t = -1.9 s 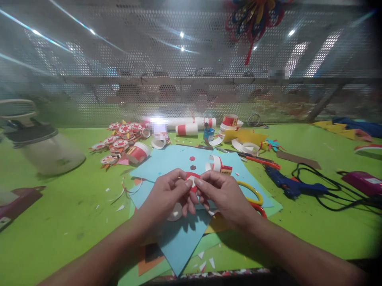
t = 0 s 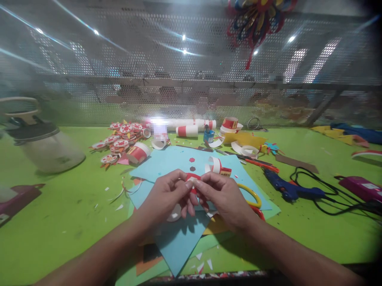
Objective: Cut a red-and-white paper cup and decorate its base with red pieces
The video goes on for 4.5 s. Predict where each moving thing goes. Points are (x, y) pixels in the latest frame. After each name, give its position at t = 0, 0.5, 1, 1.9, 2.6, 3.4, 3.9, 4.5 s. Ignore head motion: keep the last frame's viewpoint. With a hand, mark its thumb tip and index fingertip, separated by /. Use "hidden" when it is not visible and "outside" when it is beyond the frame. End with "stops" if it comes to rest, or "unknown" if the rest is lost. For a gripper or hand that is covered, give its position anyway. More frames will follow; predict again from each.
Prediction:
square paper piece, red with white back: (192, 182) (193, 182) (191, 183) (192, 191) (193, 186) (190, 182) (192, 184) (193, 184)
small round red paper cutout with white back: (193, 181) (194, 182) (195, 181) (192, 183) (195, 188) hidden hidden hidden
left hand: (197, 182)/(194, 189) (197, 181)/(194, 189) (193, 178)/(193, 187) (196, 194)/(211, 191) (200, 189)/(204, 189) (195, 181)/(191, 181) (197, 183)/(192, 185) (201, 185)/(193, 183)

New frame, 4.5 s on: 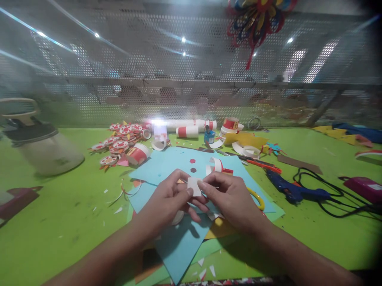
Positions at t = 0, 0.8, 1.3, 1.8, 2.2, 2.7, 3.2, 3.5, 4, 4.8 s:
square paper piece, red with white back: (194, 187) (195, 192) (193, 195) (194, 189) (195, 187) (198, 189) (196, 187) (195, 186) stops
left hand: (203, 187)/(195, 185) (202, 203)/(199, 197) (203, 186)/(196, 191) (199, 185)/(196, 188) (202, 188)/(198, 185) (202, 190)/(200, 187) (201, 187)/(197, 186) (200, 185)/(192, 187) (199, 185)/(192, 187) (200, 184)/(194, 189)
right hand: (199, 182)/(203, 193) (197, 194)/(199, 204) (201, 191)/(206, 202) (192, 188)/(202, 197) (195, 187)/(202, 194) (195, 183)/(202, 194) (195, 180)/(200, 192) (201, 175)/(203, 191) (196, 185)/(202, 194) (196, 184)/(201, 192)

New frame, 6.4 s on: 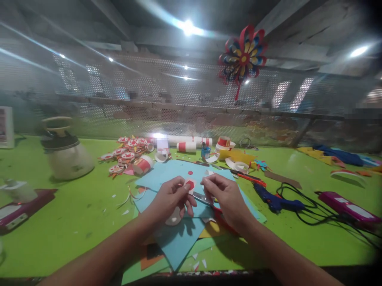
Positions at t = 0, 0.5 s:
right hand: (203, 179)/(204, 191) (229, 214)/(215, 206)

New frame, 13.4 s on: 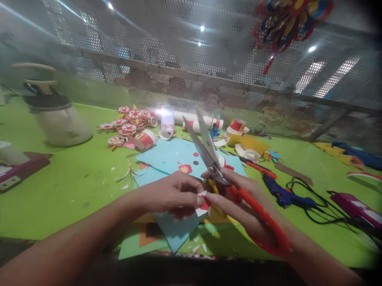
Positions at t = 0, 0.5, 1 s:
square paper piece, red with white back: (202, 205) (200, 195) (200, 176)
small round red paper cutout with white back: (204, 203) (202, 194) (202, 177)
large scissors with red and yellow handles: (222, 180) (222, 171) (232, 169)
left hand: (207, 203)/(197, 207) (203, 193)/(198, 198) (207, 178)/(204, 189)
right hand: (211, 194)/(205, 181) (207, 186)/(206, 173) (209, 174)/(214, 163)

